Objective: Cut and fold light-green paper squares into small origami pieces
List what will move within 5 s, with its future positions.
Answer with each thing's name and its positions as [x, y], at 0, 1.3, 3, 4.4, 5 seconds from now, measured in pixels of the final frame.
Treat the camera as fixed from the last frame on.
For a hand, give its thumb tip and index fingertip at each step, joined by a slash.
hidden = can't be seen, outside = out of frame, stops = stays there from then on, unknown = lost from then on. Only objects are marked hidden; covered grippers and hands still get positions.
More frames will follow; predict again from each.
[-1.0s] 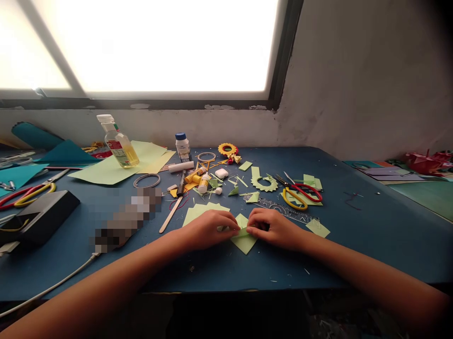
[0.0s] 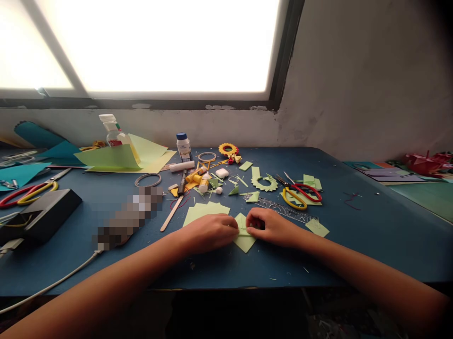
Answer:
left hand: [236, 237]/[237, 240] [236, 248]/[238, 243] [237, 244]/[236, 244] [236, 243]/[241, 242] [230, 246]/[234, 248]
right hand: [250, 230]/[249, 230] [257, 236]/[245, 241] unknown

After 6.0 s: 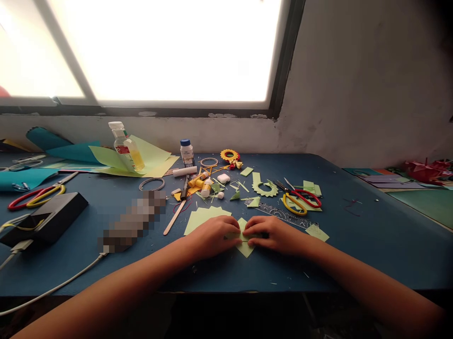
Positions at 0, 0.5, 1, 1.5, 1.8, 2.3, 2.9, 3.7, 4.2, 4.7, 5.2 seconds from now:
left hand: [240, 242]/[242, 240] [240, 242]/[236, 243] [237, 242]/[234, 244] [238, 235]/[240, 238] [233, 233]/[243, 239] [232, 238]/[241, 239] [217, 238]/[232, 246] [236, 238]/[238, 245] [232, 253]/[241, 245] [238, 249]/[240, 252] [235, 241]/[233, 239]
right hand: [250, 245]/[241, 240] [250, 242]/[238, 237] [250, 245]/[241, 241] [246, 237]/[246, 239] [246, 237]/[243, 238] [251, 238]/[245, 240] [263, 245]/[257, 247] [249, 240]/[246, 244] [255, 248]/[246, 245] [250, 245]/[246, 246] [248, 237]/[246, 235]

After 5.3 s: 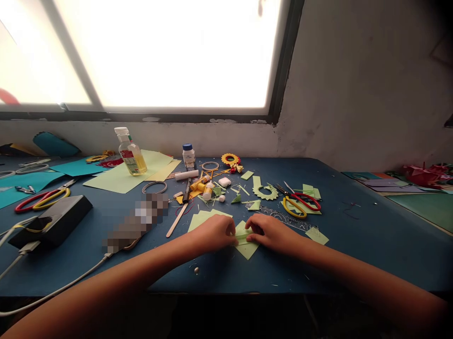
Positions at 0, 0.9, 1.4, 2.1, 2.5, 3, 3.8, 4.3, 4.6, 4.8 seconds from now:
light-green paper square with folded corner: [242, 234] [246, 226] [247, 235] [249, 241] [249, 245] [251, 244] [249, 241] stops
left hand: [238, 244]/[234, 238] [247, 236]/[242, 213] [240, 247]/[246, 247] [240, 248]/[242, 248] [243, 252]/[242, 246] [254, 247]/[244, 244] [243, 250]/[246, 244] [249, 241]/[246, 242] [247, 239]/[247, 242] [243, 242]/[246, 244]
right hand: [248, 239]/[247, 233] [251, 225]/[254, 219] [258, 243]/[251, 244] [261, 252]/[260, 249] [260, 254]/[259, 243] [258, 250]/[255, 245] [256, 245]/[258, 245] [251, 241]/[256, 242] [252, 242]/[256, 242] [252, 243]/[251, 241]

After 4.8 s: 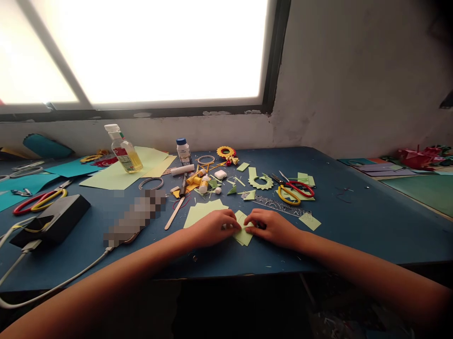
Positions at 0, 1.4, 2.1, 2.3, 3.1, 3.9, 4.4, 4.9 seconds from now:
light-green paper square with folded corner: [243, 229] [254, 229] [254, 230] [254, 231] [254, 231] [256, 233] [251, 211] [242, 198]
left hand: [237, 230]/[241, 232] [246, 234]/[245, 233] [250, 234]/[248, 227] [250, 233]/[246, 231] [243, 238]/[244, 241] [252, 236]/[250, 235] [252, 212]/[250, 213] [244, 202]/[241, 197]
right hand: [247, 230]/[246, 229] [263, 228]/[261, 225] [262, 227]/[255, 226] [262, 227]/[258, 229] [269, 233]/[261, 234] [259, 230]/[262, 231] [251, 207]/[253, 207] [244, 200]/[239, 196]

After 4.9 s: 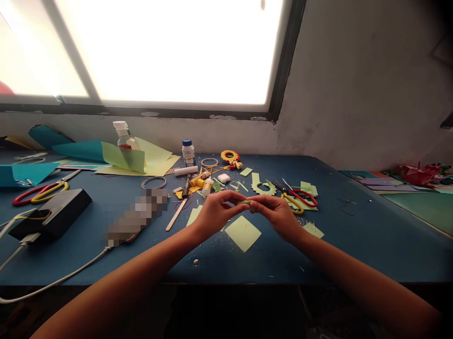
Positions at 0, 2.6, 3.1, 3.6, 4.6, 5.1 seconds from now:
small light-green paper square: [221, 210] [221, 210] [218, 217] [222, 212] [237, 198] [239, 205]
right hand: [251, 205]/[245, 201] [248, 184]/[244, 186] [216, 224]/[210, 210] unknown

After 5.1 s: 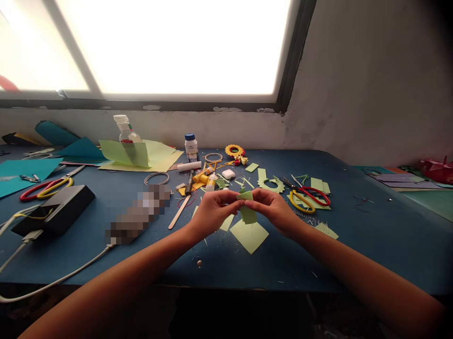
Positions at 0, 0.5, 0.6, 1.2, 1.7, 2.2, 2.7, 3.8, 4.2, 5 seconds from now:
small light-green paper square: [247, 207] [248, 209] [249, 209] [250, 212] [254, 228] [255, 225] [257, 215] [246, 207] [248, 208] [245, 198]
left hand: [248, 204]/[247, 200] [249, 205]/[249, 200] [248, 204]/[249, 199] [249, 210]/[245, 209] [247, 222]/[248, 224] [250, 221]/[251, 217] [250, 212]/[249, 213] [239, 205]/[239, 206] [251, 217]/[255, 202] [248, 204]/[242, 194]
right hand: [245, 203]/[245, 202] [246, 204]/[247, 204] [247, 203]/[247, 203] [248, 208]/[250, 212] [248, 223]/[256, 229] [252, 220]/[257, 226] [255, 210]/[259, 215] [257, 205]/[255, 211] [254, 197]/[255, 205] [251, 202]/[248, 200]

